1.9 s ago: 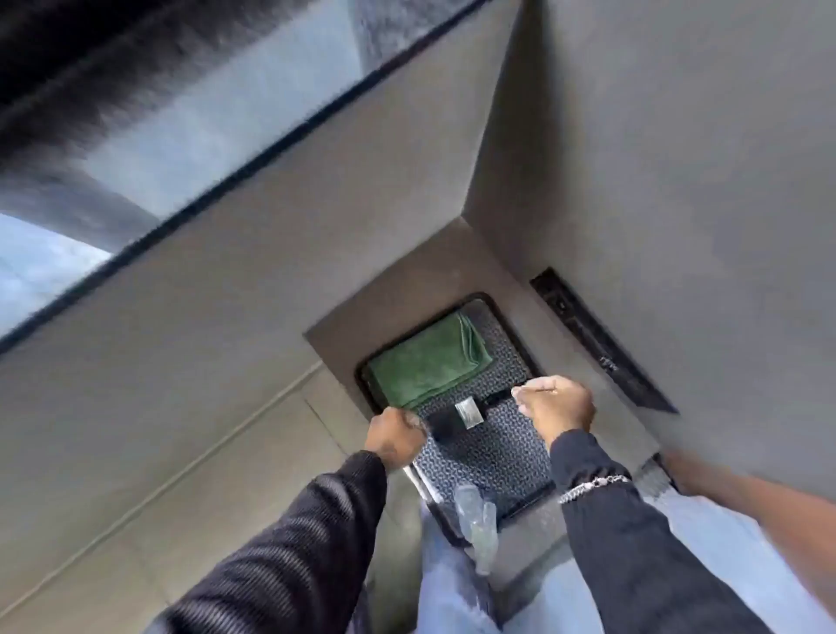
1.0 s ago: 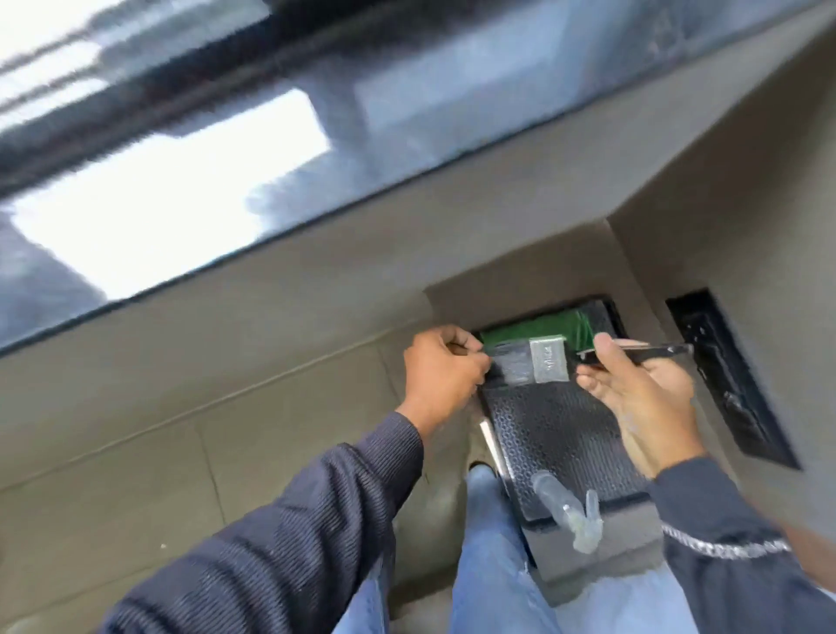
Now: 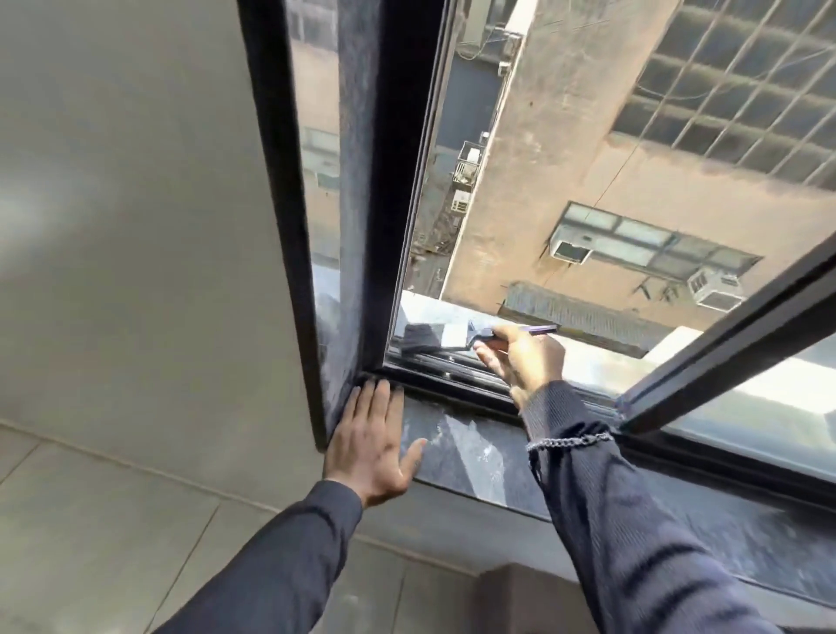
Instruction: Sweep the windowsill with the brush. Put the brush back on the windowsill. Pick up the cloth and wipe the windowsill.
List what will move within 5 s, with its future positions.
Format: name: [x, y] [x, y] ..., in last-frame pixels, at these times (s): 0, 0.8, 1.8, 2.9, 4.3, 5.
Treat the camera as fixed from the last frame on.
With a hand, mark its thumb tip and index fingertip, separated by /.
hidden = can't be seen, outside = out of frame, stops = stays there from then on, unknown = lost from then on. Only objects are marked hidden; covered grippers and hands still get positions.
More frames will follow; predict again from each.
black paintbrush with metal band: [458, 336] [430, 335] [596, 370] [730, 508] [747, 523] [747, 523]
folded green cloth: hidden hidden hidden hidden outside [483, 373]
left hand: [419, 443]/[392, 397] [416, 442]/[390, 396] [417, 440]/[393, 395] [671, 500]/[676, 483] outside [423, 393]/[423, 372]
right hand: [487, 329]/[487, 335] [450, 328]/[450, 333] [616, 340]/[619, 351] [774, 512]/[785, 523] outside [541, 394]/[558, 366]

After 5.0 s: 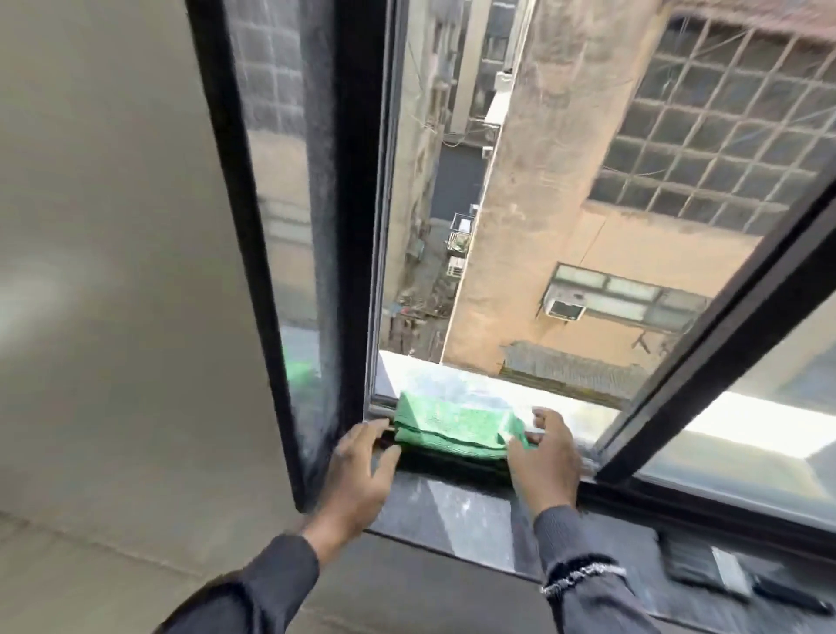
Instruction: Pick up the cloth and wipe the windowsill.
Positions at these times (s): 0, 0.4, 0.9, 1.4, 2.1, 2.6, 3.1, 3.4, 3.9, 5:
folded green cloth: [457, 426] [460, 431] [488, 441] [537, 458] [473, 500] [484, 519] [498, 529] [501, 533] [416, 503] [437, 509]
left hand: [396, 447]/[397, 426] [385, 495]/[373, 454] [388, 500]/[372, 460] [380, 510]/[369, 470] [384, 496]/[373, 458] [385, 494]/[373, 456] [385, 493]/[373, 456] [386, 494]/[375, 452] [395, 462]/[379, 422] [478, 559]/[454, 491]
right hand: [512, 444]/[527, 416] [395, 418]/[392, 394] [419, 433]/[438, 410] [509, 458]/[501, 432] [441, 524]/[443, 483] [434, 545]/[451, 497] [417, 526]/[444, 482] [510, 546]/[514, 500] [506, 520]/[516, 484] [518, 527]/[527, 490]

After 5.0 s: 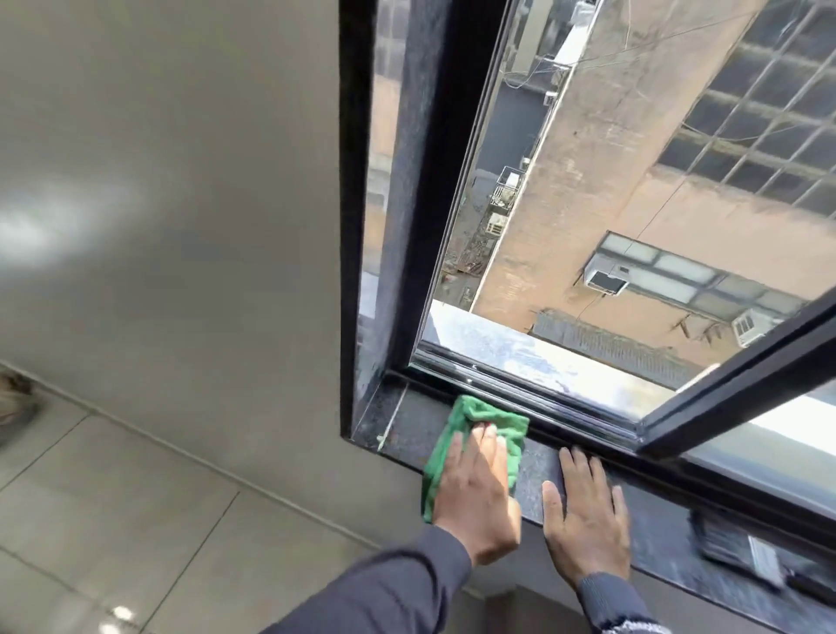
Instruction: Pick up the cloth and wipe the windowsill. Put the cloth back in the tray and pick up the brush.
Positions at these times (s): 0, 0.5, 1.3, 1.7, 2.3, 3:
black paintbrush with metal band: [765, 560] [765, 560] [765, 560] [765, 560] [780, 600] outside
folded green cloth: [474, 456] [636, 595] outside outside stops
left hand: [511, 508]/[492, 443] [626, 578]/[643, 567] outside outside [753, 569]/[741, 563] outside
right hand: [552, 486]/[564, 453] [649, 576]/[647, 562] outside outside [815, 622]/[808, 592] outside

